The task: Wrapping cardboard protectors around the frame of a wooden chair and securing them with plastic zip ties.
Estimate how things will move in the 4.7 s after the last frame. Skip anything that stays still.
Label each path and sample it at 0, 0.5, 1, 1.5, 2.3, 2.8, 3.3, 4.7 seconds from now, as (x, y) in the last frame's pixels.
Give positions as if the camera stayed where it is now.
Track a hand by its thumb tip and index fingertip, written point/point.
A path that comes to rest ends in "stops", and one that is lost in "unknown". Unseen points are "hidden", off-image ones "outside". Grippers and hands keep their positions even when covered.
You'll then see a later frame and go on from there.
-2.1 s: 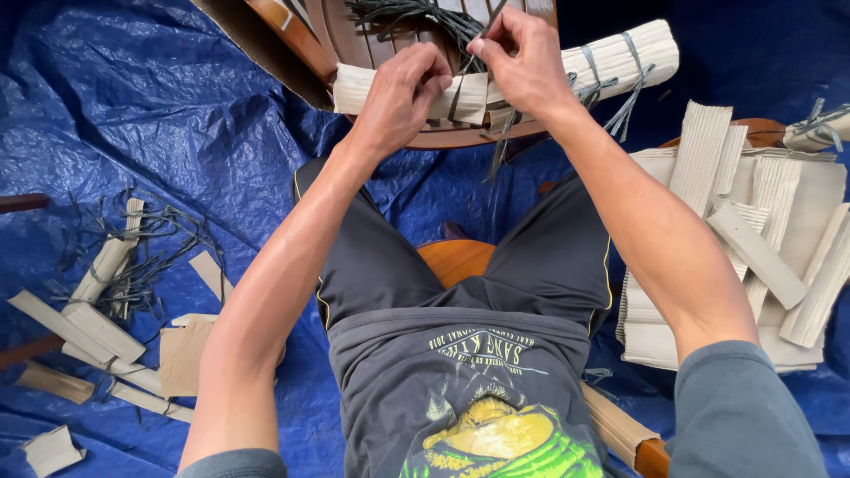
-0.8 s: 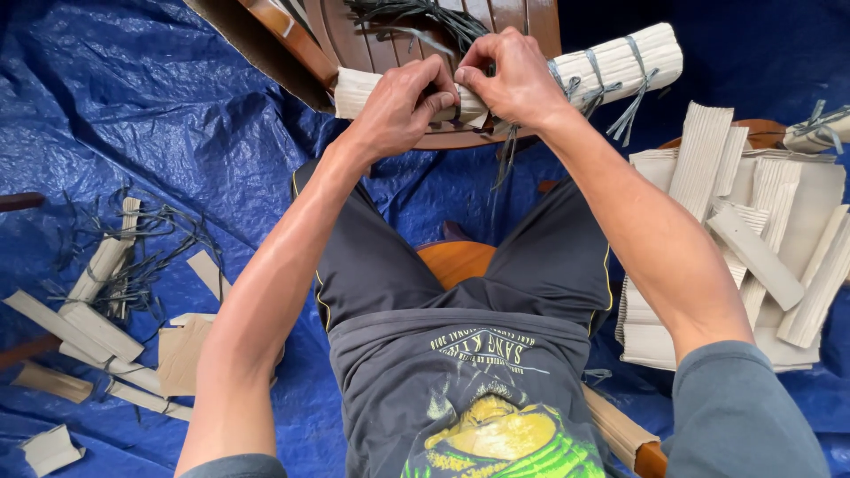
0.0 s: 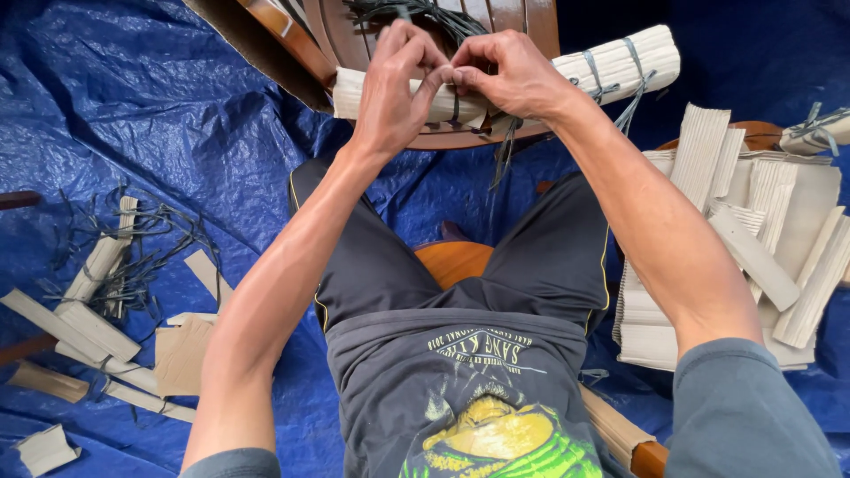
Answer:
bundle of dark plastic ties: (432, 13) (432, 13) (432, 13) (432, 13) (432, 13) (432, 13) (432, 13) outside
left hand: (447, 71)/(436, 65) (451, 83)/(447, 72) (452, 82)/(443, 77) (448, 75)/(449, 65) (447, 82)/(438, 77) (442, 103)/(429, 92) (416, 54)/(409, 52) (404, 60)/(396, 59)
right hand: (451, 76)/(455, 75) (456, 72)/(461, 84) (466, 80)/(462, 72) (459, 75)/(470, 65) (469, 56)/(468, 50) (478, 39)/(482, 31) outside (417, 4)/outside

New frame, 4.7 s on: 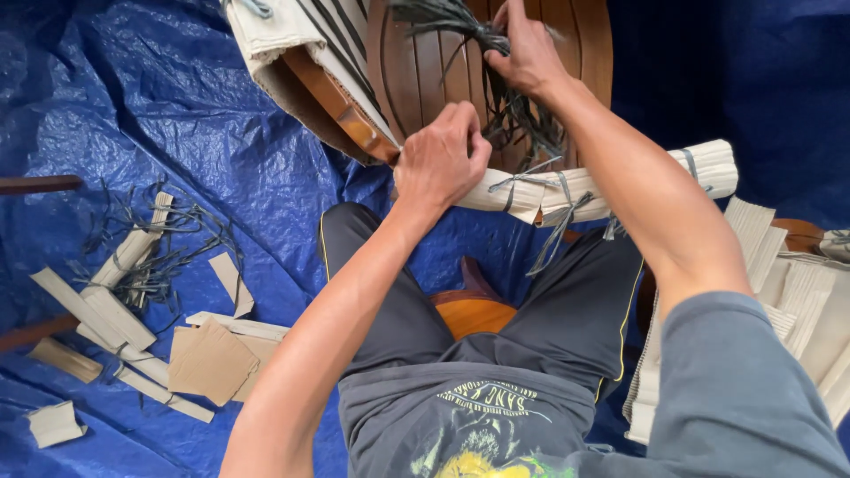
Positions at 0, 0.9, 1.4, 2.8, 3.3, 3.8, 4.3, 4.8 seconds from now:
bundle of dark plastic ties: (489, 42) (526, 75) (526, 78) (508, 100) (558, 179) stops
dark plastic tie strip: hidden hidden hidden (444, 176) (488, 240) (442, 271) (439, 242) (444, 243)
left hand: (477, 133)/(469, 130) (448, 82)/(424, 52) (464, 93)/(447, 59) (379, 191)/(413, 159) (492, 162)/(500, 123) (479, 193)/(487, 154) (478, 187)/(488, 151) (491, 133)/(483, 130)
right hand: (490, 56)/(501, 26) (541, 85)/(548, 62) (536, 87)/(544, 61) (531, 65)/(524, 43) (487, 261)/(464, 269) (459, 215)/(450, 212) (475, 175)/(471, 168) (472, 177)/(469, 172)

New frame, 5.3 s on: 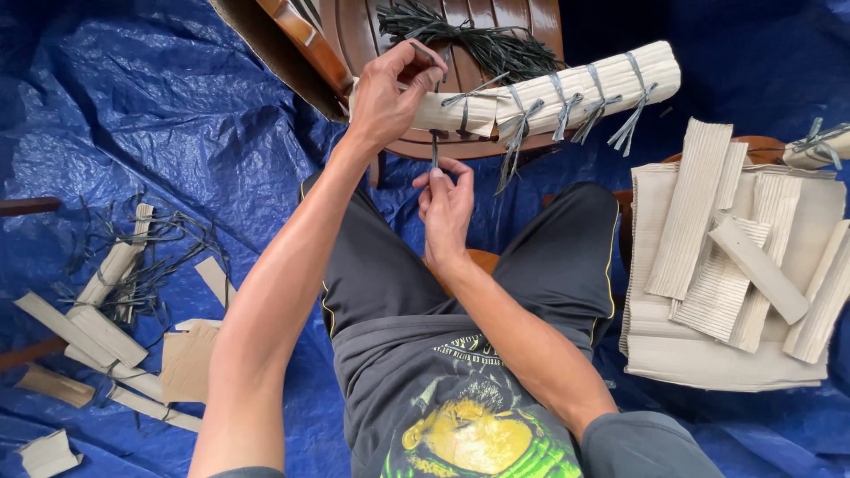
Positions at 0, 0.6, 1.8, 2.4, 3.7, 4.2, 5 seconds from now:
dark plastic tie strip: (436, 143) (442, 94) (432, 99) (439, 90) (427, 70) (437, 97) (436, 115)
left hand: (437, 72)/(438, 68) (433, 92)/(430, 88) (431, 97)/(431, 82) (427, 104)/(420, 105) (432, 104)/(421, 108) (439, 48)/(424, 51) (431, 92)/(417, 71)
right hand: (436, 171)/(436, 163) (448, 89)/(449, 81) (454, 95)/(450, 84) (455, 53)/(463, 51) (432, 81)/(435, 87) (432, 89)/(437, 100) (444, 97)/(443, 83)

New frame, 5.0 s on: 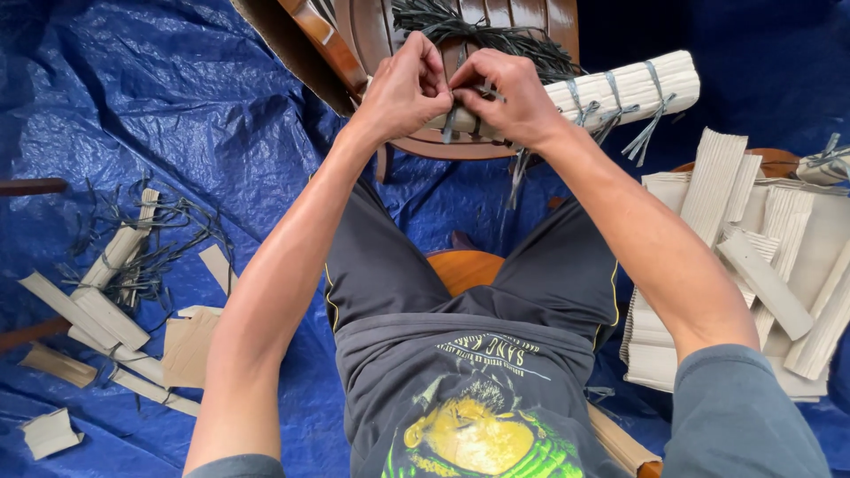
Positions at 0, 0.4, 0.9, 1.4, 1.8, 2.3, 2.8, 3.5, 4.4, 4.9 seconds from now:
bundle of dark plastic ties: (483, 36) (483, 36) (483, 36) (483, 36) (483, 36) (483, 36) outside outside (528, 4) (515, 7)
dark plastic tie strip: (449, 113) (452, 107) (453, 101) (452, 98) (454, 97) stops
left hand: (445, 90)/(431, 68) (445, 88)/(448, 81) (447, 94)/(442, 90) (439, 118)/(427, 107) (440, 113)/(427, 109) (439, 62)/(429, 65) (420, 60)/(413, 63) (423, 42)/(418, 33) outside outside
right hand: (458, 95)/(458, 80) (455, 93)/(471, 79) (463, 70)/(477, 68) (466, 60)/(480, 63) (463, 58)/(478, 61) outside (465, 48)/(475, 20) outside (517, 44)/(516, 5) (512, 36)/(509, 1)

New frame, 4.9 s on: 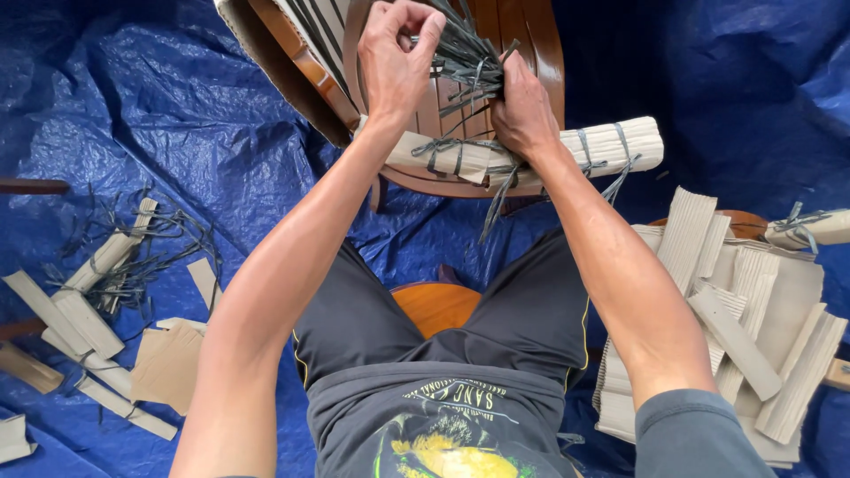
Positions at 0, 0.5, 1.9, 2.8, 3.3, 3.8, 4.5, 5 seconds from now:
bundle of dark plastic ties: (489, 73) (493, 69) hidden (508, 82) stops
dark plastic tie strip: (428, 42) hidden (447, 64) (430, 144) (420, 118) (438, 106) (443, 95) (434, 109)
left hand: (440, 17)/(430, 18) outside (418, 160)/(414, 143) (422, 158)/(417, 160) (428, 116)/(419, 117) (451, 56)/(433, 56) (436, 106)/(415, 61) (425, 94)/(425, 77)
right hand: (498, 88)/(496, 58) (515, 90)/(517, 77) (478, 85)/(464, 82) (457, 92)/(439, 95) (440, 82)/(441, 83) (444, 96)/(444, 101) (444, 70)/(435, 97) (447, 93)/(453, 86)

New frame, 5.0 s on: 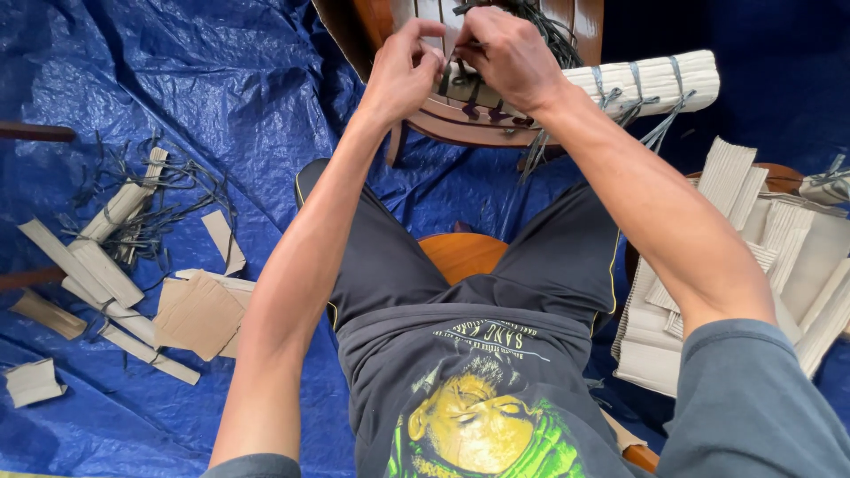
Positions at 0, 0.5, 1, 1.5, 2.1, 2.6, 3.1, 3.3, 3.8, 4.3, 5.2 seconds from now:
dark plastic tie strip: (448, 69) (450, 61) (453, 68) (450, 80) (455, 82) (462, 47) (450, 80) (444, 97) (456, 95) (453, 80) (453, 86)
left hand: (439, 52)/(439, 33) (438, 66)/(429, 67) (435, 62)/(439, 81) (444, 71)/(442, 86) (451, 44)/(447, 59) (456, 27)/(448, 32) (438, 68)/(444, 60) (441, 78)/(447, 55) (447, 75)/(431, 56) (441, 69)/(447, 66) (437, 102)/(425, 102)
right hand: (463, 50)/(471, 42) (472, 34)/(477, 36) (467, 28)/(483, 30) (459, 57)/(468, 62) (456, 53)/(459, 58) (455, 61)/(456, 78) (456, 73)/(456, 82) (456, 82)/(459, 83) (451, 80)/(456, 68) (452, 74)/(465, 67) (466, 58)/(475, 58)

